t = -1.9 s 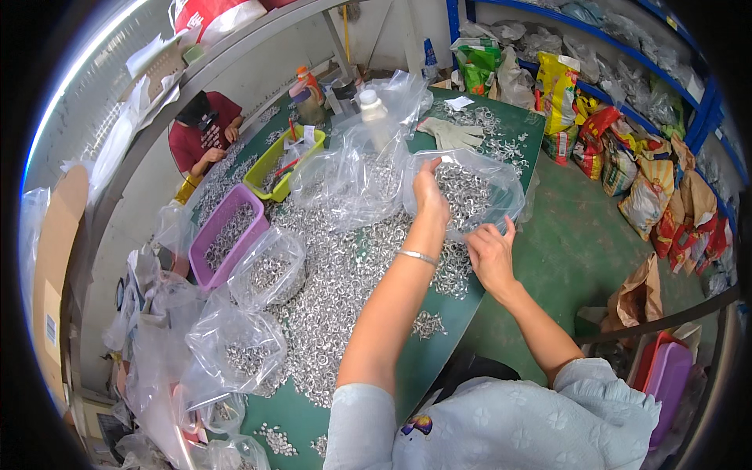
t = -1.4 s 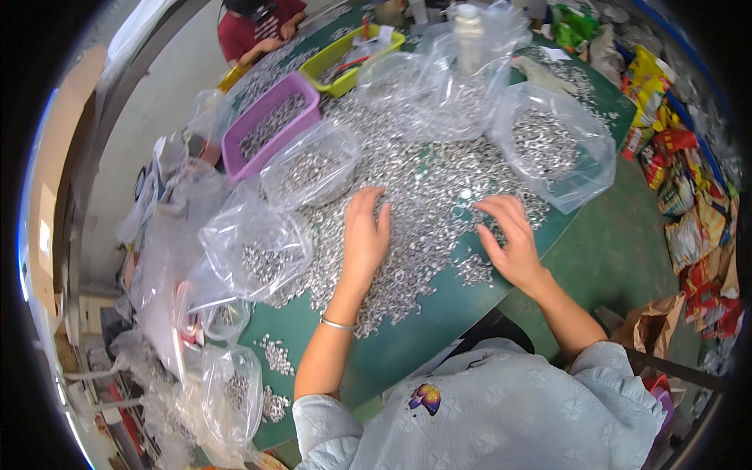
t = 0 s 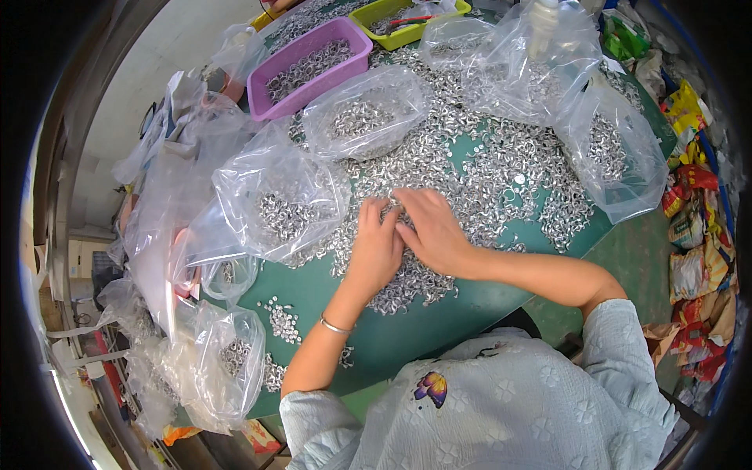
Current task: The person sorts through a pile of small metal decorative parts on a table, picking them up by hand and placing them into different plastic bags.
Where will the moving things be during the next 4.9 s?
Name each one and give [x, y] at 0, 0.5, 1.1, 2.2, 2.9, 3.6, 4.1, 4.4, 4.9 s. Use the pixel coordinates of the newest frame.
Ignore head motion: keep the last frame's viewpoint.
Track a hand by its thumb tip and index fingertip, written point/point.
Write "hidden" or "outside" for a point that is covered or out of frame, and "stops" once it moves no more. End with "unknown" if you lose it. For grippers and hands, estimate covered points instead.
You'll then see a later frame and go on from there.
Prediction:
left hand: [393, 231]/[400, 211] [404, 191]/[396, 171] [379, 230]/[388, 210] [406, 271]/[397, 242] [370, 261]/[370, 240] [380, 222]/[381, 213] [375, 175]/[380, 172] [388, 174]/[382, 164] [393, 218]/[402, 205]
right hand: [406, 221]/[400, 191] [422, 159]/[425, 137] [400, 207]/[398, 187] [432, 211]/[433, 205] [457, 192]/[446, 183] [448, 198]/[454, 189] [439, 145]/[428, 146] [436, 151]/[425, 139] [444, 206]/[417, 203]

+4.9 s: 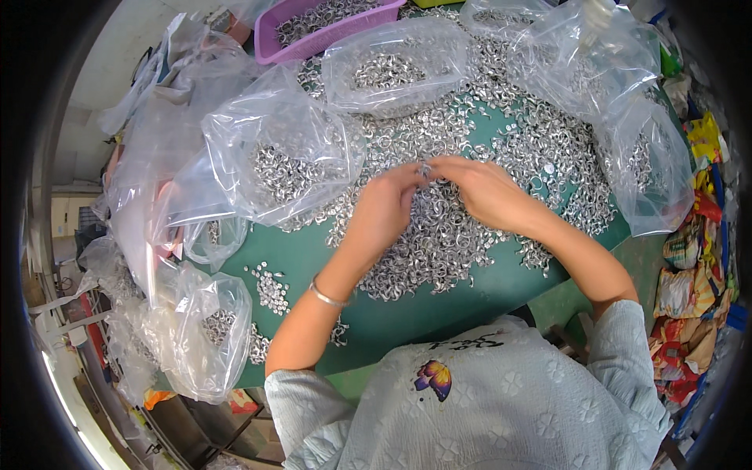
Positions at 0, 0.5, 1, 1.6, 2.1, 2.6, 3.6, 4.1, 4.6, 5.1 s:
left hand: [408, 188]/[420, 175] [415, 151]/[410, 142] [396, 159]/[394, 145] [398, 147]/[396, 135] [388, 142]/[384, 130] [383, 145]/[380, 137] [454, 243]/[478, 243] [431, 267]/[443, 273] [403, 251]/[391, 238] [379, 252]/[377, 242]
right hand: [467, 183]/[437, 174] [431, 155]/[438, 147] [469, 125]/[466, 132] [435, 119]/[441, 114] [475, 109]/[478, 113] [452, 109]/[456, 105] [450, 265]/[451, 260] [482, 219]/[475, 201] [457, 238]/[458, 227] [501, 191]/[494, 191]

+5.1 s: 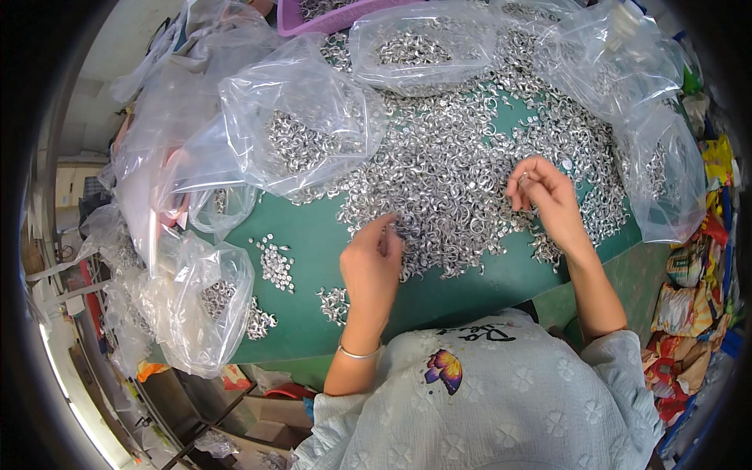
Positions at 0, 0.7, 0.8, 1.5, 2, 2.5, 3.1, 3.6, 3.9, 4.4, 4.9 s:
handful of small silver metal parts: hidden hidden hidden [405, 174] [358, 202] hidden hidden hidden [360, 193] hidden hidden
left hand: [392, 230]/[390, 221] [417, 179]/[416, 168] [419, 177]/[416, 167] [412, 170]/[404, 166] [343, 185]/[357, 185] [376, 179]/[373, 176] [376, 182]/[371, 173] [387, 186]/[385, 177] [375, 186]/[372, 182] [384, 222]/[377, 211] [406, 217]/[403, 199]
right hand: [520, 181]/[514, 180] [459, 172]/[459, 160] [453, 160]/[448, 147] [435, 146]/[437, 142] [442, 143]/[438, 142] [431, 151]/[423, 139] [410, 166]/[410, 157] [418, 138]/[416, 144] [401, 168]/[401, 161] [426, 166]/[425, 177] [451, 187]/[455, 184]

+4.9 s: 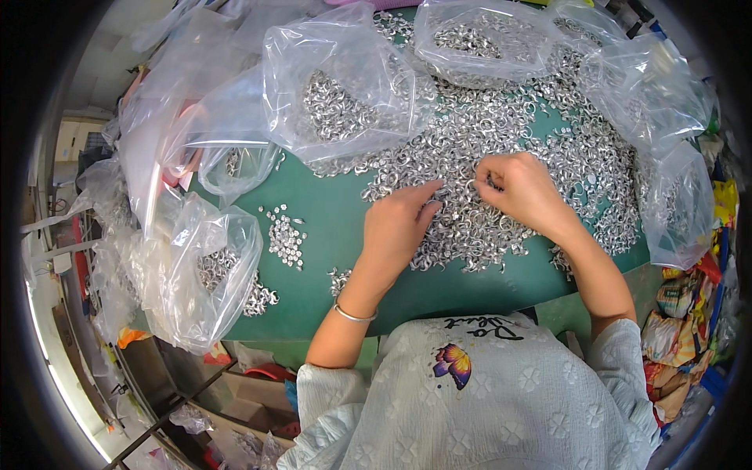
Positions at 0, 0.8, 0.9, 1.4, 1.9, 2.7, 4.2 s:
handful of small silver metal parts: hidden [379, 237] [379, 246] hidden hidden hidden [416, 239]
handful of small silver metal parts: hidden hidden hidden hidden [522, 209] [524, 214] [512, 225]
left hand: [434, 205]/[435, 186] [369, 195]/[391, 194] [371, 211]/[391, 210] [415, 220]/[421, 216] [450, 241]/[447, 221] [452, 240]/[453, 225] [417, 218]/[422, 222]
right hand: [484, 181]/[488, 179] [483, 211]/[492, 204] [501, 193]/[509, 188] [461, 209]/[462, 211] [495, 210]/[488, 211] [530, 183]/[516, 191] [487, 217]/[490, 222]

